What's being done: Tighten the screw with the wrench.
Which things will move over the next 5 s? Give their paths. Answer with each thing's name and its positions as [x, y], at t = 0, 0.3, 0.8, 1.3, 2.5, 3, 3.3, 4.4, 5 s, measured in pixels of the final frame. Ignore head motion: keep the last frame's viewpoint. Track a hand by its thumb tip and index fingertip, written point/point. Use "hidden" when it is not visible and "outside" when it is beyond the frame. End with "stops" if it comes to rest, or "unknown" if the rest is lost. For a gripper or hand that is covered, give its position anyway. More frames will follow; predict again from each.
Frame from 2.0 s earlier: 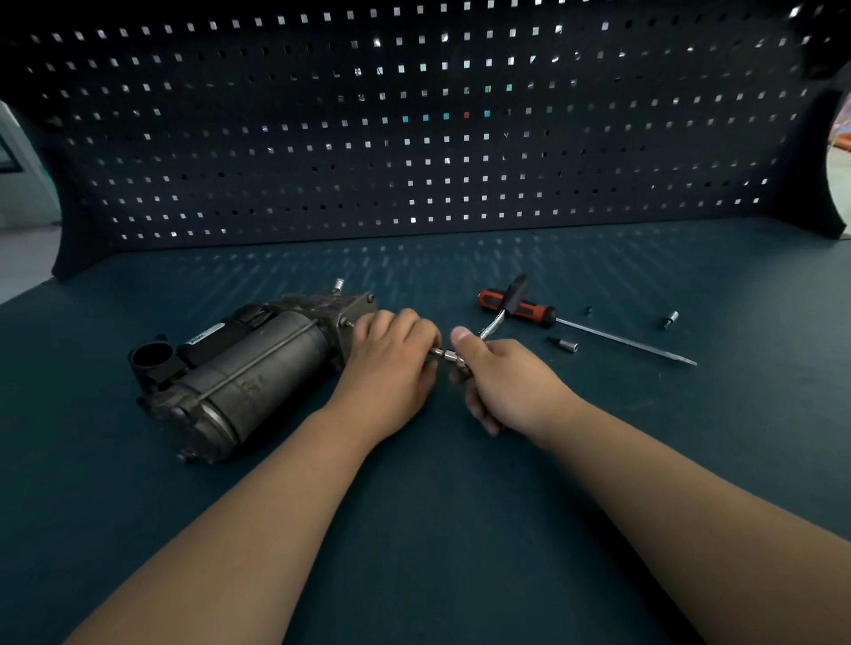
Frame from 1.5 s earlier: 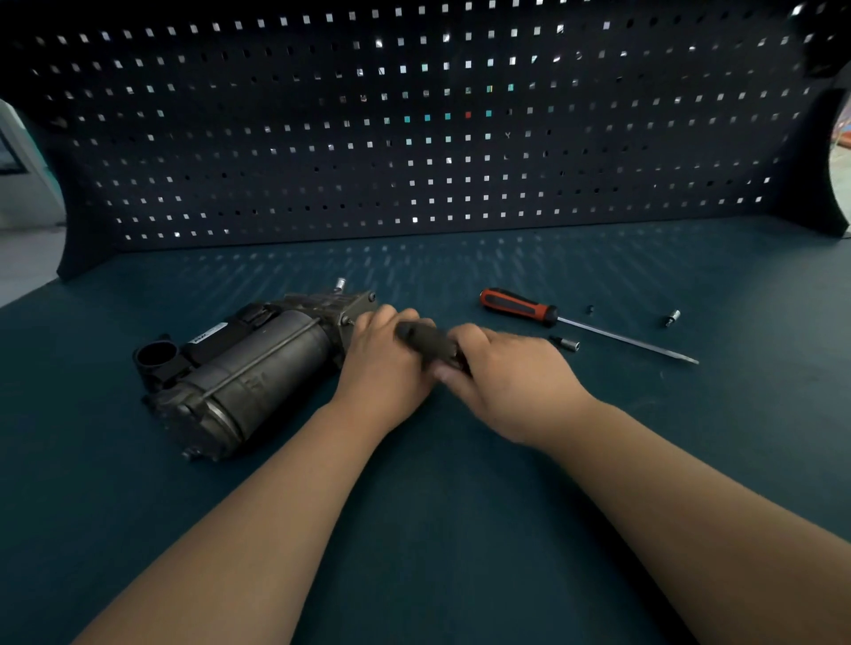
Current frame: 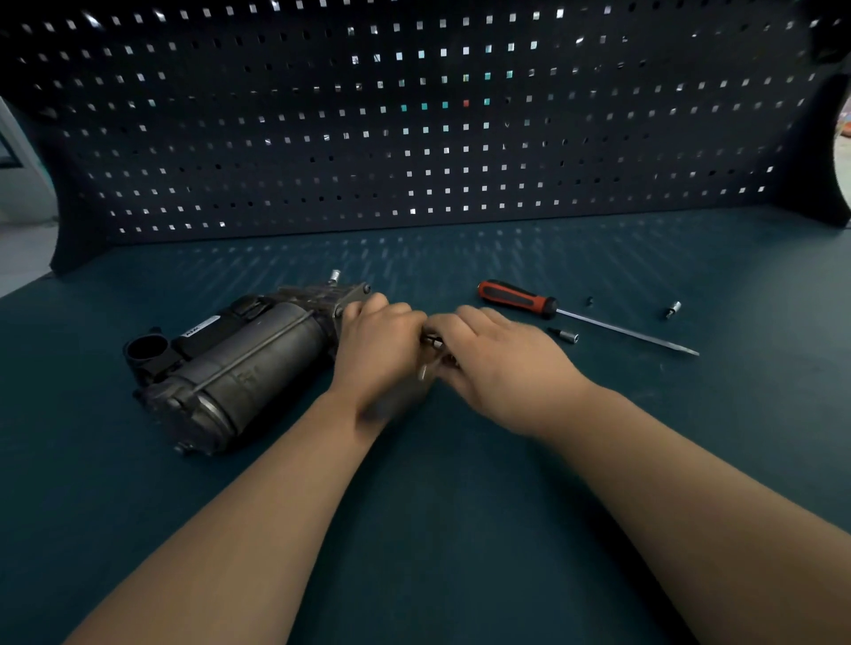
ratchet wrench with black handle: [410, 386] [456, 271] [408, 406] [490, 297] [446, 341] [481, 250] [435, 422] [468, 390] [456, 358]
chrome extension bar: [431, 338] [427, 331] [430, 334] [433, 338] [395, 323] [401, 321] [398, 324] [459, 324] [518, 324]
chrome bit socket: hidden hidden hidden hidden [356, 314] [356, 315] [358, 317] [424, 312] hidden
left hand: [430, 337]/[424, 343] [434, 342]/[419, 330] [428, 338]/[420, 346] [432, 353]/[413, 338] [341, 331]/[292, 259] [328, 359]/[287, 293] [328, 367]/[289, 291] [329, 363]/[290, 293] [473, 353]/[435, 382]
right hand: [431, 362]/[428, 325] [430, 323]/[439, 341] [430, 373]/[429, 339] [448, 306]/[438, 359] [434, 335]/[415, 320] [420, 304]/[416, 326] [426, 342]/[418, 331] [466, 348]/[464, 327] [518, 300]/[549, 339]

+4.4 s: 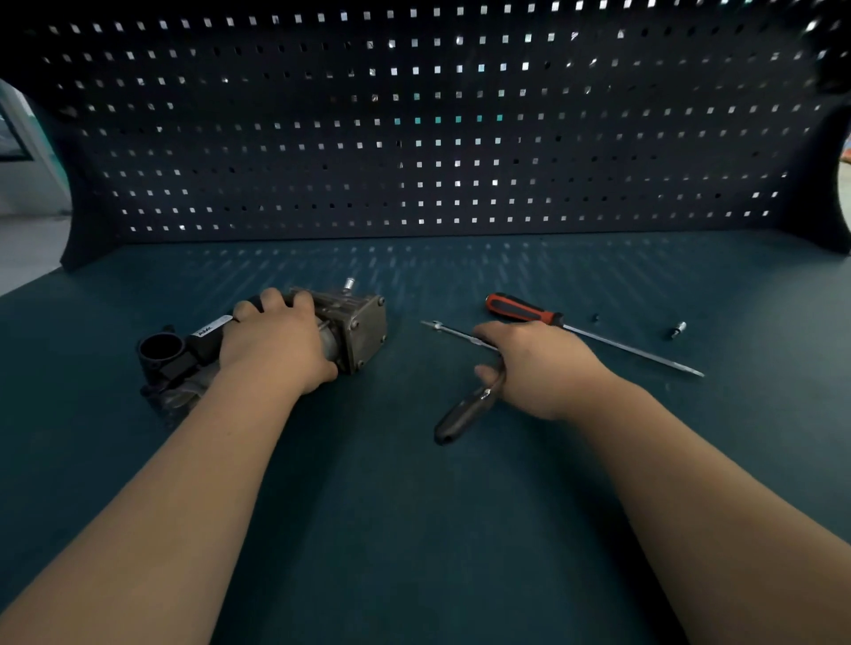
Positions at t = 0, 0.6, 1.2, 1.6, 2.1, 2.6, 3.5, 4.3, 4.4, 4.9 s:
ratchet wrench with black handle: [475, 403] [473, 374] [545, 420] [616, 355] [613, 386] [671, 411] [676, 407] [694, 413] [685, 425] [685, 425]
chrome extension bar: [468, 338] [530, 342] [437, 367] [409, 332] [494, 378] [581, 414] [618, 368] [621, 375] stops
red and black screwdriver: [565, 326] [565, 326] [565, 326] [565, 326] [565, 326] [565, 326] [565, 326] [565, 326] [565, 326] [639, 297]
left hand: [337, 371]/[301, 299] [484, 368]/[445, 395] [446, 355]/[418, 368] [424, 330]/[389, 353] [480, 385]/[445, 384] [559, 430]/[516, 451] [589, 344]/[578, 343] [607, 358]/[579, 378] [604, 350]/[583, 374] [587, 366]/[572, 355]
right hand: [474, 362]/[472, 341] [530, 317]/[558, 356] [481, 358]/[468, 423] [565, 269]/[540, 338] [518, 358]/[525, 373] [592, 392]/[591, 388] [648, 364]/[645, 384] [650, 357]/[648, 368] [688, 332]/[670, 317] [692, 325]/[691, 336]

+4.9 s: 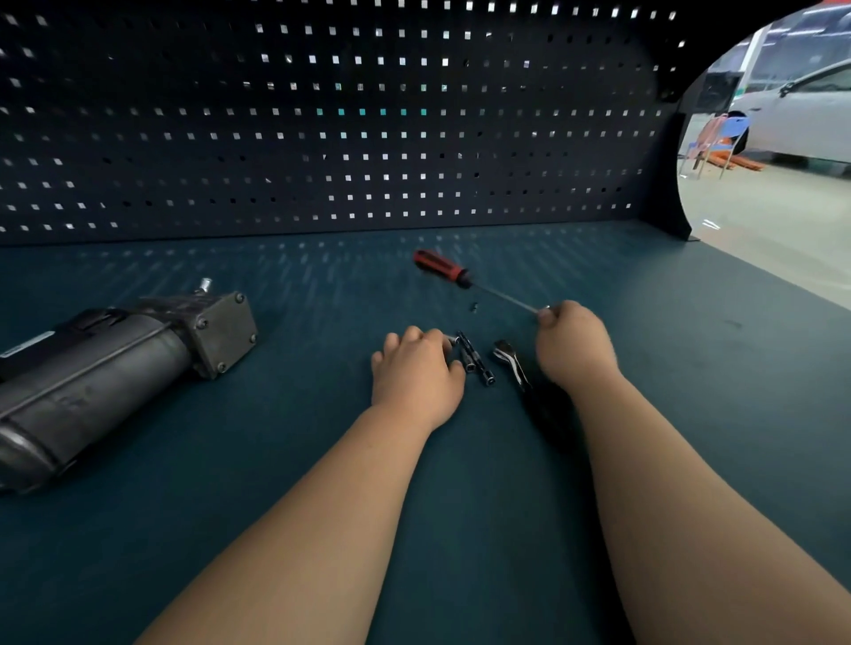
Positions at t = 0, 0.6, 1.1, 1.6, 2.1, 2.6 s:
red and black screwdriver: [473, 283] [553, 286] [518, 290] [502, 315] [487, 285] [487, 285]
gray metal compressor motor: [104, 378] [104, 378] [104, 378] [104, 378] [176, 372] hidden
left hand: [457, 352]/[447, 343] [452, 344]/[447, 330] [465, 346]/[465, 335] [298, 340]/[268, 297] [233, 398]/[184, 344] unknown
right hand: [547, 307]/[550, 318] [565, 308]/[579, 283] [530, 332]/[523, 307] [525, 379]/[545, 390] [460, 334]/[464, 350] unknown

